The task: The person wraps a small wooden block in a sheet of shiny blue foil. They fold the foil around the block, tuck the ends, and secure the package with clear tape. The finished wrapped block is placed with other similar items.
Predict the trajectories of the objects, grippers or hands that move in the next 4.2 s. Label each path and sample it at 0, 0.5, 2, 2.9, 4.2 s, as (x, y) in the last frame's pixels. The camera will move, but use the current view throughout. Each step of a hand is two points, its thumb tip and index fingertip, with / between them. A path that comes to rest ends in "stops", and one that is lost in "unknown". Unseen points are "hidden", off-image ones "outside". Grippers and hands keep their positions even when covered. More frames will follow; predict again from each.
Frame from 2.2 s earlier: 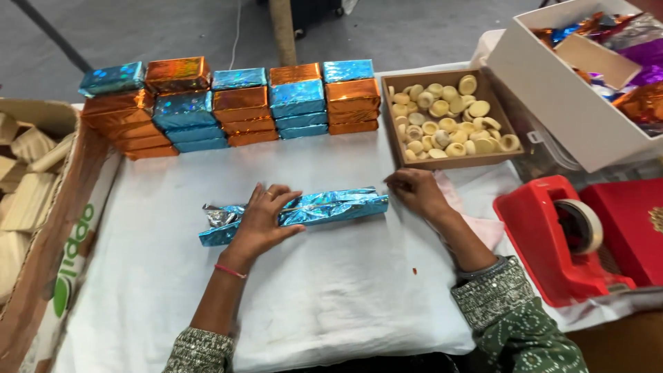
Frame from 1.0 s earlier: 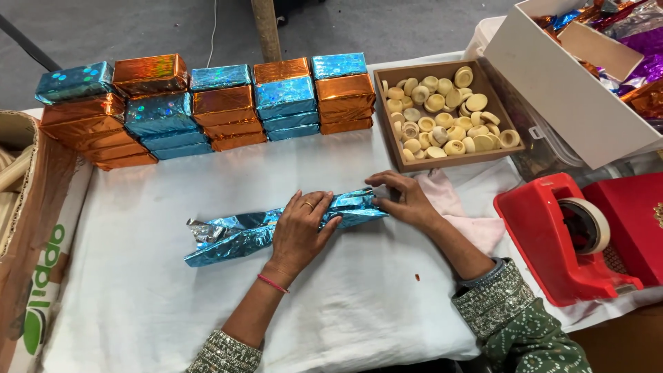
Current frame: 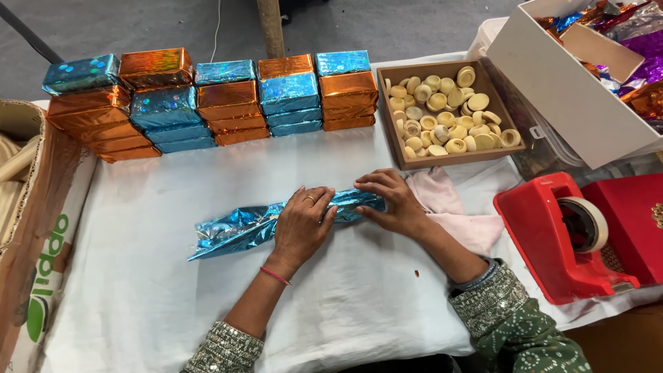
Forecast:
left hand: (336, 208)/(332, 190) (335, 207)/(332, 191) (328, 204)/(330, 200) (328, 206)/(330, 203) (337, 213)/(332, 206)
right hand: (358, 209)/(356, 185) (355, 204)/(353, 187) (358, 210)/(348, 199) (342, 214)/(339, 207) (362, 197)/(372, 195)

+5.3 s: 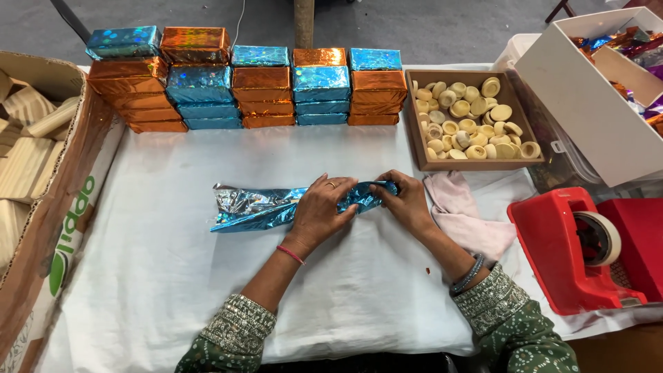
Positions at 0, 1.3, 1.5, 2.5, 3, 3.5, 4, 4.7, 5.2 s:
block in shiny blue foil: (309, 204) (289, 206) (288, 208) (290, 204) (292, 204) (287, 208) (289, 208) (285, 210) (309, 195)
left hand: (357, 207)/(356, 184) (321, 169)/(321, 137) (323, 172)/(328, 142) (321, 195)/(341, 150) (321, 193)/(332, 143) (319, 190)/(323, 173) (324, 217)/(323, 206) (328, 221)/(324, 203) (333, 210)/(344, 194)
right hand: (371, 188)/(376, 185) (335, 188)/(338, 186) (333, 189)/(341, 190) (348, 181)/(343, 185) (349, 195)/(342, 184) (340, 206)/(327, 192) (346, 198)/(340, 182) (336, 206)/(327, 192) (356, 213)/(350, 167)

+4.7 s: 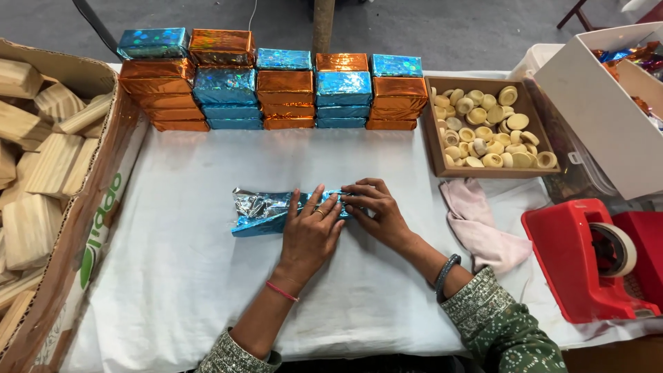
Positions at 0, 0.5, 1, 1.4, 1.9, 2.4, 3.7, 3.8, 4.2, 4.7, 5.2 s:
block in shiny blue foil: (300, 210) (324, 196) (328, 194) (327, 195) stops
left hand: (343, 223)/(339, 204) (347, 212)/(358, 196) (352, 207)/(362, 192) (353, 206)/(361, 193) (343, 201)/(347, 185) (323, 201)/(322, 191) (316, 195)/(323, 193) (315, 196)/(322, 195) (324, 218)/(320, 206) (326, 203)/(325, 200) (308, 194)/(314, 187)
right hand: (350, 208)/(343, 194) (370, 215)/(366, 170) (375, 201)/(367, 188) (371, 201)/(364, 188) (368, 198)/(359, 185) (363, 196)/(357, 188) (358, 199)/(329, 185) stops

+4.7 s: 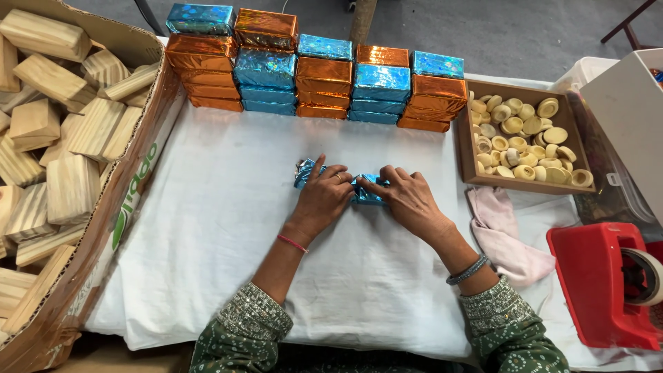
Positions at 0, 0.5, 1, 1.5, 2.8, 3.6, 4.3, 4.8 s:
left hand: (353, 194)/(351, 191) (337, 183)/(343, 176) (311, 185)/(317, 183) (313, 172)/(298, 169) (278, 190)/(279, 188) (284, 180)/(286, 180) (353, 203)/(351, 193) (356, 193)/(354, 191)

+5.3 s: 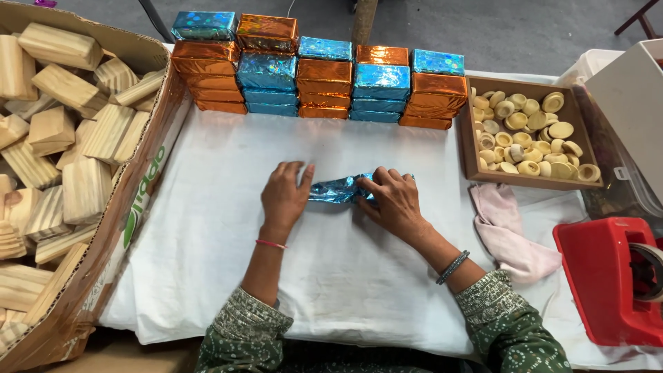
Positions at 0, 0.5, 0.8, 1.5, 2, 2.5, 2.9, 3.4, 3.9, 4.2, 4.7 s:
block in shiny blue foil: (353, 189) (354, 189) (367, 189) (372, 185) (377, 187) (378, 186) (372, 184) (358, 186) (371, 177) (366, 180) (382, 184)
left hand: (316, 169)/(305, 171) (319, 189)/(309, 187) (330, 183)/(326, 175) (339, 168)/(341, 154) (363, 164)/(363, 151) (368, 160)/(366, 144) (371, 202)/(354, 167) (353, 181)/(354, 175) (360, 183)/(362, 166) (362, 184)/(367, 167) (368, 187)/(368, 168)
right hand: (359, 200)/(361, 184) (356, 197)/(361, 187) (359, 194)/(362, 186) (355, 197)/(360, 185) (358, 207)/(368, 172) (374, 178)/(379, 174) (370, 171)/(374, 174) (365, 178)/(371, 169) (369, 182)/(372, 169) (377, 182)/(376, 164) (396, 184)/(394, 159)

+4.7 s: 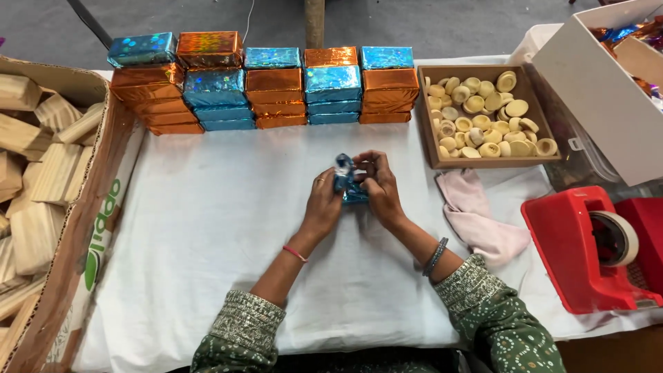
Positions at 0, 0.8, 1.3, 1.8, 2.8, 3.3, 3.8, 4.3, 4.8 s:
left hand: (341, 189)/(339, 169) (368, 198)/(339, 159) (369, 200)/(338, 156) (369, 200)/(358, 164) (337, 179)/(329, 156) (367, 195)/(365, 171) (366, 196)/(366, 174) (367, 196)/(375, 178) (369, 197)/(373, 177)
right hand: (367, 183)/(362, 158) (352, 177)/(360, 150) (366, 176)/(374, 178) (368, 181)/(370, 173) (378, 199)/(365, 189) (375, 197)/(375, 189) (384, 187)/(388, 193) (385, 191)/(386, 195) (380, 192)/(381, 193)

